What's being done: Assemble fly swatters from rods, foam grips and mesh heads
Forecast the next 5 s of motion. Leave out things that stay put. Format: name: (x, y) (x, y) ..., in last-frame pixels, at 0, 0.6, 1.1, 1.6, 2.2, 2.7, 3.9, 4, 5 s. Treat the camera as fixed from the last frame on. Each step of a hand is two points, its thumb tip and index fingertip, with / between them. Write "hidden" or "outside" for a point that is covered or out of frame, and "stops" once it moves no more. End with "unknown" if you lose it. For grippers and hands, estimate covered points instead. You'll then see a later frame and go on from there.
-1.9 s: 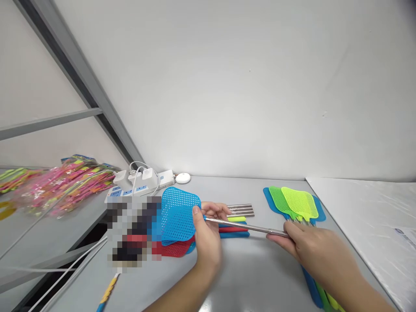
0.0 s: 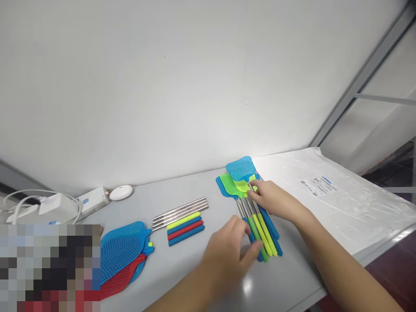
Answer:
blue fly swatter: (243, 172) (240, 182) (239, 184) (239, 183) (238, 182) (239, 186) stops
telescopic metal rod: (179, 208) (179, 208) (179, 208) (179, 208) (179, 208) (179, 208) (153, 229) (151, 231) (167, 198)
blue foam grip: (187, 235) (187, 235) (187, 235) (187, 235) (187, 235) (187, 235) (196, 242) (197, 241) (199, 235)
left hand: (257, 242)/(249, 241) (276, 277)/(256, 263) (276, 276)/(257, 261) (272, 268)/(280, 260) (276, 272)/(279, 251) (275, 272)/(279, 251) (195, 248)/(190, 250) (196, 247)/(190, 247) (213, 240)/(211, 235)
right hand: (250, 189)/(253, 196) (254, 201)/(252, 205) (247, 202)/(249, 202) (255, 181)/(256, 178) (244, 181)/(242, 182) (244, 182)/(243, 181) (180, 207)/(182, 211) (173, 211)/(178, 215) (191, 182)/(195, 178)

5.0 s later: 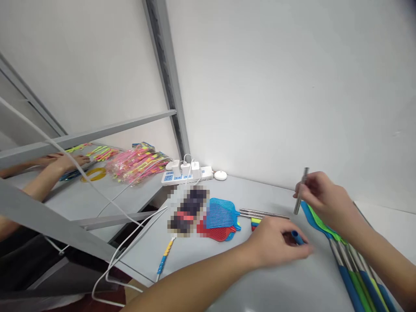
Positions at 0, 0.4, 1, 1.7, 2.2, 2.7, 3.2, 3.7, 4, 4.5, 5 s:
blue mesh swatter head: (221, 213) (221, 213) (221, 213) (221, 213) (221, 213) (221, 213) (221, 213) (227, 215) (229, 215) (231, 209) (230, 207)
telescopic metal rod: (301, 192) (367, 223) (370, 232) (342, 244) (325, 237) (318, 243) (318, 240) (276, 241) (266, 240) (266, 233) (266, 233)
blue foam grip: (296, 237) (303, 251) (299, 245) (306, 252) (308, 257) (309, 258) (305, 256) (292, 257) (287, 256) (286, 249) (286, 248)
left hand: (316, 251)/(308, 246) (308, 257)/(303, 263) (306, 249)/(298, 256) (319, 258)/(325, 260) (291, 249)/(301, 230) (282, 224)/(289, 221) (278, 215)/(286, 219) (235, 206)/(230, 201) (237, 205)/(231, 201) (243, 223)/(237, 204) (243, 221)/(236, 201)
right hand: (298, 188)/(303, 187) (382, 217)/(376, 216) (383, 228)/(382, 228) (341, 233)/(325, 230) (323, 213)/(323, 239) (309, 223)/(309, 248) (308, 230)/(303, 240) (276, 248)/(281, 263) (273, 250)/(273, 257) (276, 244)/(270, 243) (276, 244)/(272, 246)

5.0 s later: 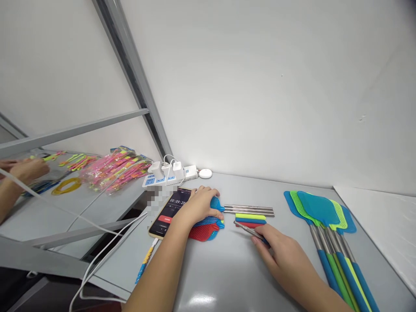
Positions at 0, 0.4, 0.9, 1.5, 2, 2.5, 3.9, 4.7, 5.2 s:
blue mesh swatter head: (213, 206) (209, 218) (217, 238) (223, 237) (235, 221) (249, 180) (213, 179) (240, 223) (229, 251)
telescopic metal rod: (247, 229) (249, 227) (257, 227) (265, 228) (276, 220) (285, 205) (249, 214) (284, 269) (273, 297)
blue foam grip: (265, 242) (268, 241) hidden hidden hidden hidden (267, 229) hidden hidden
left hand: (225, 219)/(220, 199) (225, 205)/(223, 202) (233, 216)/(233, 220) (250, 222)/(244, 224) (265, 212)/(256, 214) (289, 239)/(278, 251) (229, 190)/(242, 196) (274, 252)/(307, 270) (255, 276)/(273, 282)
right hand: (256, 238)/(253, 241) (257, 237)/(252, 235) (267, 232)/(258, 222) (288, 226)/(274, 224) (290, 225)/(280, 221) (292, 213)/(285, 207) (270, 229)/(268, 248) (289, 277)/(291, 300) outside

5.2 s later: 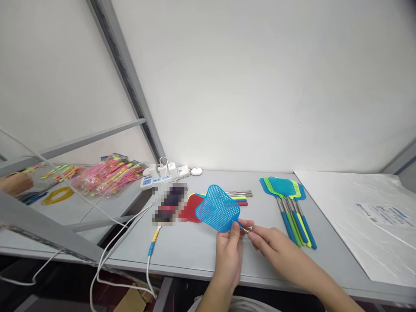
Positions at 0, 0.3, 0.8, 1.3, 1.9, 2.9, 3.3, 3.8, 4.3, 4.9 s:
blue mesh swatter head: (218, 209) (217, 205) (188, 188) (170, 180) (176, 163) (151, 139) (163, 135) (173, 122) (176, 148) (210, 169)
telescopic metal rod: (246, 230) (244, 227) (234, 203) (232, 201) (245, 187) (207, 174) (217, 169) (223, 168) (234, 179) (249, 187)
blue foam grip: hidden hidden hidden (309, 214) (351, 204) (357, 208) hidden hidden hidden hidden
left hand: (235, 222)/(247, 224) (237, 221)/(249, 225) (206, 192)/(211, 193) (214, 188)/(221, 195) (209, 170)/(213, 175) (205, 162)/(212, 169) (213, 159)/(220, 163) (246, 166)/(255, 174) (186, 163)/(200, 159) (219, 171)/(229, 172)
right hand: (249, 233)/(255, 251) (248, 227)/(259, 249) (260, 213)/(257, 215) (260, 211)/(270, 221) (296, 203)/(307, 212) (306, 203)/(316, 210) (313, 200)/(320, 206) (294, 196)/(304, 206) (289, 200)/(300, 208) (264, 196)/(272, 205)

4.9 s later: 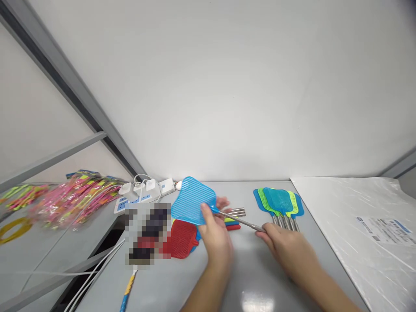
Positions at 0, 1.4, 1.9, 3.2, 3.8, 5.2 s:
blue mesh swatter head: (194, 200) (282, 195) (282, 195) (284, 202) stops
telescopic metal rod: (242, 222) (294, 220) (295, 222) hidden hidden (290, 229)
blue foam grip: hidden (300, 243) (299, 245) hidden hidden (288, 264)
red foam grip: (233, 228) (233, 228) (233, 228) (229, 230) (230, 241) (204, 270)
telescopic metal rod: (225, 209) (225, 209) (225, 209) (223, 212) (221, 210) (217, 238)
left hand: (204, 205)/(217, 201) (284, 254)/(288, 256) (286, 258)/(286, 247) (223, 247)/(225, 231) (220, 253)/(224, 249) (210, 263)/(207, 278)
right hand: (259, 235)/(270, 241) (303, 239)/(300, 231) (302, 241)/(298, 236) (231, 206)/(231, 209) (223, 211)/(225, 213) (216, 245)/(211, 249)

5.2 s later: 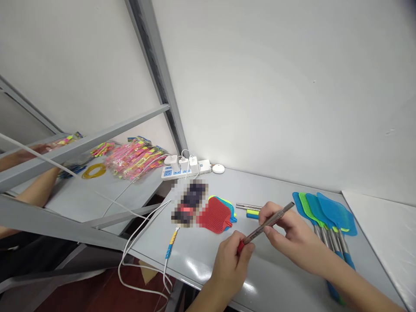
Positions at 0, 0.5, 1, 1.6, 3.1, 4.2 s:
telescopic metal rod: (269, 223) (273, 227) (276, 231) (274, 227) (204, 224) (281, 224)
red mesh swatter head: (215, 215) (215, 215) (215, 215) (215, 215) (218, 209) (332, 211)
left hand: (250, 243)/(244, 255) (273, 233)/(277, 240) (271, 238)/(271, 245) (271, 237)/(273, 244) (207, 234)/(213, 244) (273, 231)/(272, 229)
right hand: (267, 228)/(264, 231) (270, 215)/(273, 234) (261, 219)/(268, 240) (259, 214)/(266, 235) (216, 207)/(219, 194) (349, 217)/(326, 227)

